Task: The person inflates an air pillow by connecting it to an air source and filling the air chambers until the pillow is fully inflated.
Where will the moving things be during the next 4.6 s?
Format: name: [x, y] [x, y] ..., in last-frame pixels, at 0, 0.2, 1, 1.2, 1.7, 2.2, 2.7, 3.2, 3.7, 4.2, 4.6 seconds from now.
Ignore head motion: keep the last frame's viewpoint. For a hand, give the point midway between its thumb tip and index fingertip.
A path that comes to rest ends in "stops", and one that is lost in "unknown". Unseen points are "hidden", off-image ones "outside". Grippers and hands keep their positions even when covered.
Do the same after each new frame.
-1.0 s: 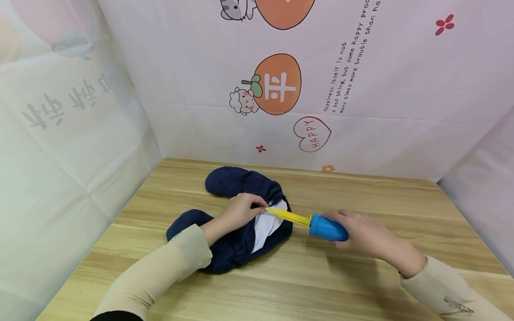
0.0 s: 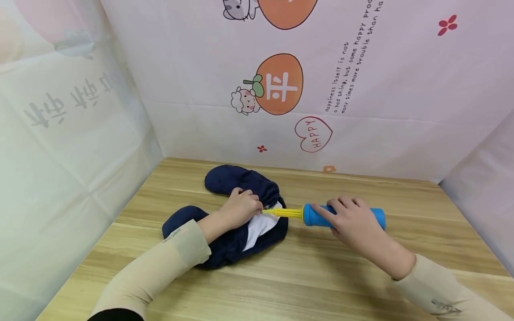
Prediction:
right hand: [326, 215] [324, 214] [320, 221] [320, 222] [320, 220] [321, 221] [317, 223] [318, 220] stops

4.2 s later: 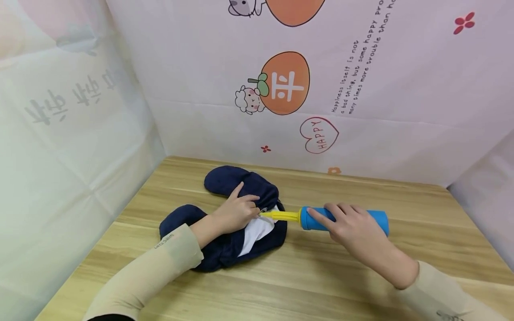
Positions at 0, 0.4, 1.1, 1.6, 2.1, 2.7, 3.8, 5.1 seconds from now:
left hand: [262, 215] [261, 215] [261, 214] [262, 215] [262, 215] [261, 215] [261, 215] [270, 202]

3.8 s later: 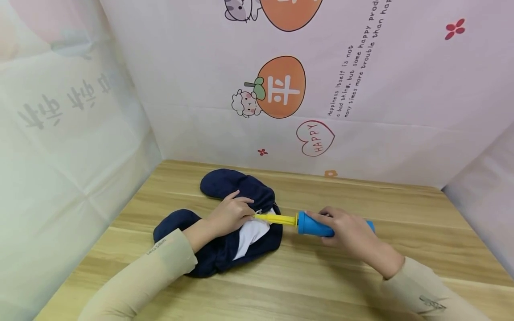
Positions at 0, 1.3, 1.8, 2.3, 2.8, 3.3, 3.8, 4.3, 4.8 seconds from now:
navy U-shaped inflatable neck pillow: [231, 236] [230, 234] [227, 225] [226, 228] [226, 226] [227, 223] [225, 220] [220, 218] [221, 217]
blue hand air pump with yellow nozzle: [315, 225] [314, 227] [310, 224] [310, 224] [308, 223] [306, 221] [301, 218] [310, 219] [329, 220]
left hand: [258, 218] [267, 205] [286, 211] [284, 217] [277, 206] [269, 196] [265, 194] [260, 191] [260, 192]
right hand: [318, 227] [317, 227] [315, 224] [314, 223] [313, 223] [310, 222] [306, 219] [319, 220] [339, 223]

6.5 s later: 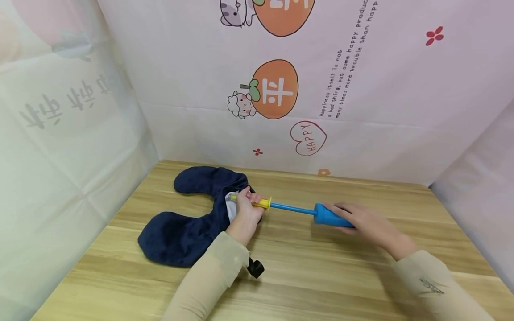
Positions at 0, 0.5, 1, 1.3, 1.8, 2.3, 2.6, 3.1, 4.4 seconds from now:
blue hand air pump with yellow nozzle: [323, 215] [314, 213] [287, 209] [286, 209] [315, 212] [306, 208] [290, 206] [288, 206] [291, 209]
right hand: [334, 217] [323, 215] [292, 212] [292, 211] [324, 213] [313, 211] [296, 209] stops

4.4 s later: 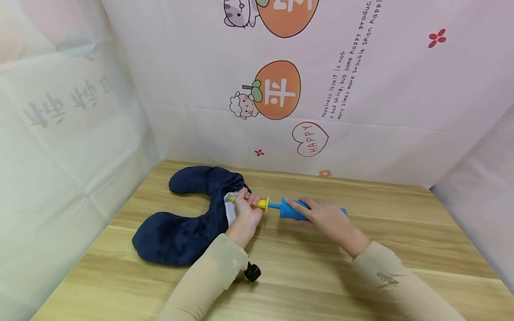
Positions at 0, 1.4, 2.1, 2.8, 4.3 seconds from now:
blue hand air pump with yellow nozzle: [293, 210] [326, 211] [288, 209] [321, 212] [290, 209]
right hand: [297, 212] [336, 215] [292, 213] [330, 216] [297, 214]

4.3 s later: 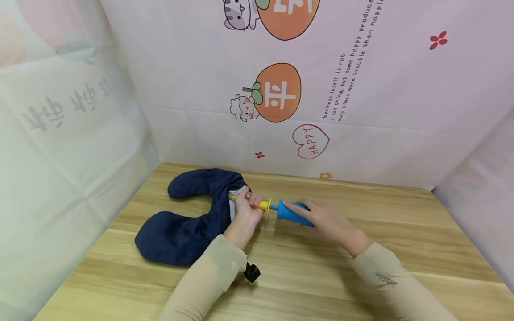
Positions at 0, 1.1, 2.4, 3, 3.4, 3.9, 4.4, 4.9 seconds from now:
blue hand air pump with yellow nozzle: [291, 211] [289, 213] [309, 216] [288, 212] [309, 217] [321, 223] [303, 218] [285, 214]
right hand: [297, 217] [296, 219] [320, 223] [293, 218] [319, 223] [335, 227] [311, 224] [290, 221]

